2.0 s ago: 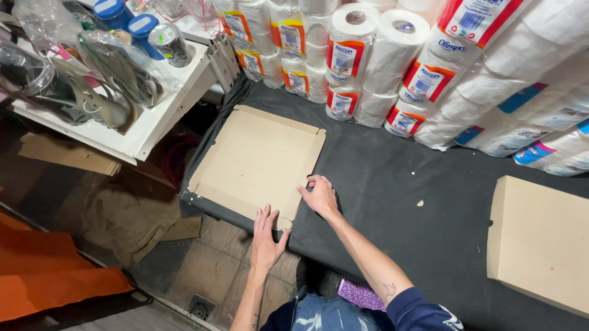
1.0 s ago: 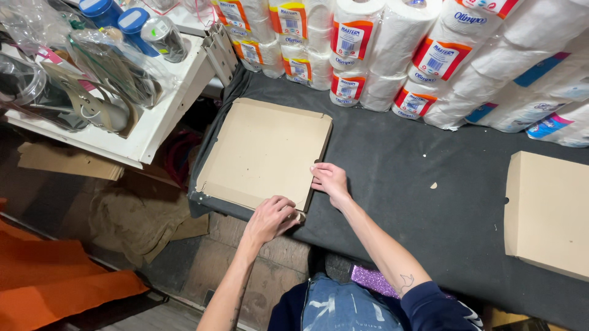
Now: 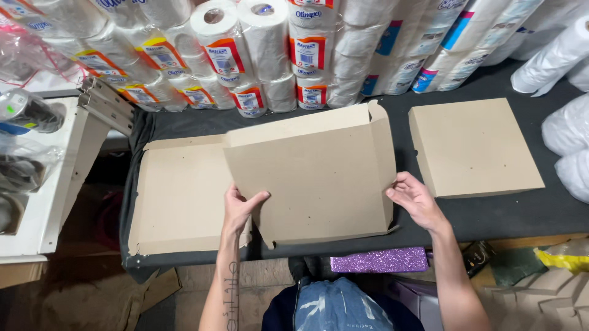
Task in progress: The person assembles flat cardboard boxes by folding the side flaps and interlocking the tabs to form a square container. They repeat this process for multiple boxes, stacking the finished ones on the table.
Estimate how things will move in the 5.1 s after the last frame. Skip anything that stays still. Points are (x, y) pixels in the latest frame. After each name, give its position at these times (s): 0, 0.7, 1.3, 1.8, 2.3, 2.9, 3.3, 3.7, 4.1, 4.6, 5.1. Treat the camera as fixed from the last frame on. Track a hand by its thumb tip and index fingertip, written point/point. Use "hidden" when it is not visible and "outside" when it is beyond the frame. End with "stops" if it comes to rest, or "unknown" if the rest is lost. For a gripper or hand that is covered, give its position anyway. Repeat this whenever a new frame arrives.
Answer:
brown cardboard box: (311, 177) (326, 183) (326, 178) (325, 177) (329, 175) (340, 174) (311, 170) (312, 171) (323, 178) (331, 174) (324, 167)
left hand: (271, 194)/(255, 177) (329, 234)/(333, 222) (368, 222)/(364, 226) (369, 224)/(363, 227) (362, 239)/(356, 226) (315, 229)/(307, 220) (335, 225)/(327, 226) (343, 226)/(338, 229) (298, 256)/(316, 223) (317, 229)/(309, 224) (342, 224)/(339, 227)
right hand: (390, 192)/(390, 186) (389, 233)/(383, 227) (385, 225)/(389, 216) (379, 225)/(378, 216) (384, 221)/(381, 218) (321, 258)/(329, 246) (350, 241)/(351, 238) (348, 230)/(349, 230) (390, 211)/(389, 210) (321, 248)/(325, 246) (354, 234)/(356, 233)

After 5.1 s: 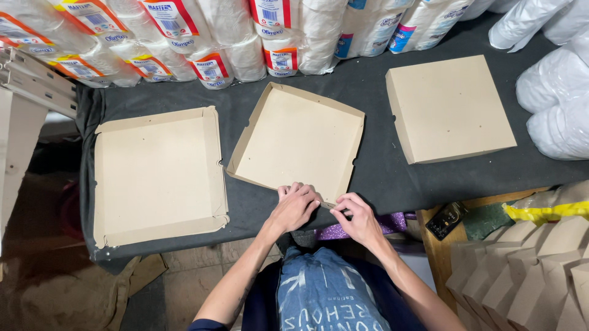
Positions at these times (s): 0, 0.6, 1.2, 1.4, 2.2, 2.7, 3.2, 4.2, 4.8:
brown cardboard box: (298, 144) (317, 144) (315, 142) (309, 143) (310, 147) (364, 142) (439, 118) (453, 111) (453, 111)
left hand: (320, 204)/(317, 206) (259, 208)/(273, 196) (301, 204)/(295, 205) (313, 205)/(307, 207) (332, 207)/(332, 206) (298, 174)/(313, 155) (398, 114)/(392, 111) (273, 178)/(270, 174) (221, 222)/(197, 212)
right hand: (333, 213)/(335, 211) (376, 182)/(375, 179) (306, 219)/(312, 219) (322, 219)/(326, 217) (367, 188)/(371, 180) (418, 179)/(418, 188) (511, 130)/(520, 135) (343, 159)/(344, 156) (212, 193)/(215, 173)

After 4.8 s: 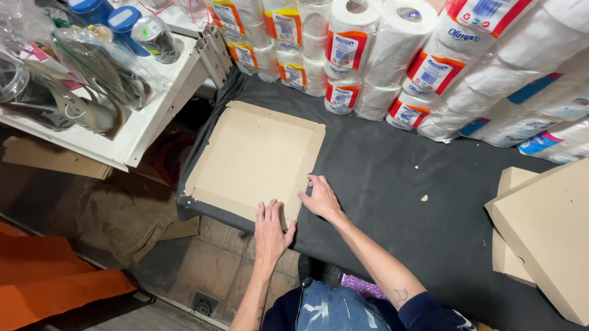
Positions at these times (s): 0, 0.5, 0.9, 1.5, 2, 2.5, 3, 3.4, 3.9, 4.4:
brown cardboard box: (258, 165) (255, 164) (256, 160) (317, 151) (373, 200) (388, 190) (389, 191) (397, 196) (395, 191) (392, 190)
left hand: (295, 223)/(281, 204) (283, 223)/(276, 230) (284, 219)/(276, 228) (278, 205)/(236, 171) (385, 271)/(384, 257) (414, 257)/(401, 256) (400, 269)/(406, 250) (344, 229)/(348, 226) (383, 251)/(374, 249) (397, 266)/(400, 256)
right hand: (300, 194)/(308, 179) (299, 191)/(305, 180) (288, 183)/(296, 182) (381, 210)/(387, 197) (455, 253)/(427, 229) (428, 273)/(426, 269) (432, 266)/(436, 254) (427, 263)/(416, 253) (390, 270)/(395, 273) (408, 271)/(411, 274)

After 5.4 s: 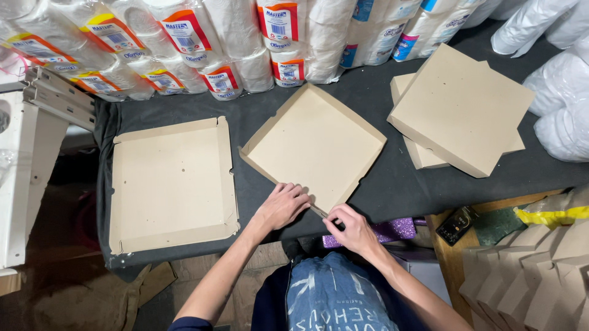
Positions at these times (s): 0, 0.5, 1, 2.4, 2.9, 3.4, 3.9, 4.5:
brown cardboard box: (313, 150) (308, 149) (320, 148) (294, 152) (298, 154) (326, 141) (461, 115) (450, 107)
left hand: (311, 206)/(302, 205) (325, 208)/(318, 210) (269, 203)/(279, 193) (319, 209)/(315, 210) (325, 207)/(329, 207) (243, 190)/(266, 157) (386, 107)/(383, 105) (402, 55)/(395, 59)
right hand: (326, 222)/(329, 222) (336, 213)/(337, 214) (384, 182)/(380, 182) (324, 215)/(326, 211) (351, 198)/(354, 193) (382, 182)/(382, 165) (517, 156)/(530, 159) (491, 125)/(518, 137)

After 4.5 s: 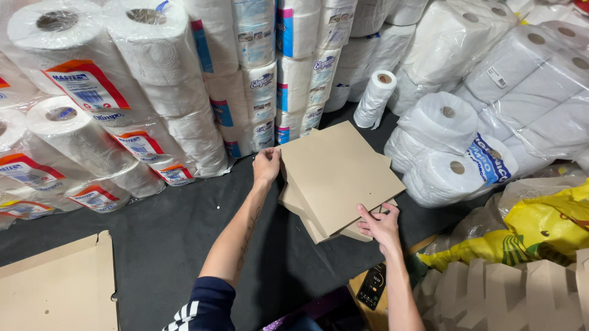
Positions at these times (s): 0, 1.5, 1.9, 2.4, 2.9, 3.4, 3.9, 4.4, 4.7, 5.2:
brown cardboard box: (341, 177) (356, 174) stops
brown cardboard box: (57, 292) outside outside (56, 306) (185, 280) (189, 265) (190, 264) (205, 263) (209, 262) (207, 258)
left hand: (279, 149)/(277, 151) outside outside outside outside outside outside outside outside outside
right hand: (357, 204)/(386, 206) outside/(102, 318) (73, 322)/(89, 304) (144, 313)/(133, 324) (248, 302)/(238, 303) (244, 327)/(244, 325) (241, 328)/(243, 328) (243, 326)/outside outside outside

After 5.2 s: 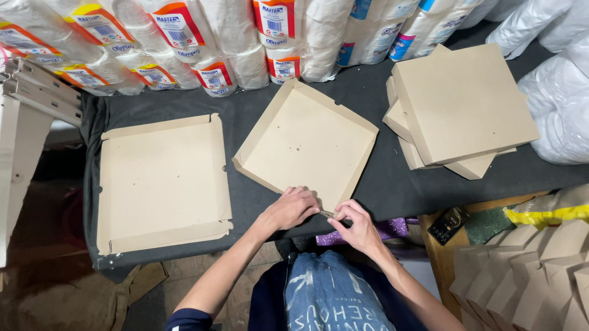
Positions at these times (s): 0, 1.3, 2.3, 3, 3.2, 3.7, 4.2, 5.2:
brown cardboard box: (307, 147) (318, 149) (300, 148) (294, 159) (294, 157) (299, 151) (298, 147) (355, 119)
left hand: (321, 211)/(312, 214) (296, 198)/(287, 194) (311, 208)/(304, 209) (259, 237)/(280, 204) (261, 211)/(264, 209) (302, 212)/(300, 213) (310, 212)/(305, 211) (265, 190)/(287, 152)
right hand: (331, 221)/(337, 220) (303, 221)/(305, 214) (326, 218)/(330, 216) (362, 182)/(364, 183) (341, 194)/(336, 196) (314, 219)/(321, 219) (314, 215)/(321, 216) (415, 186)/(413, 164)

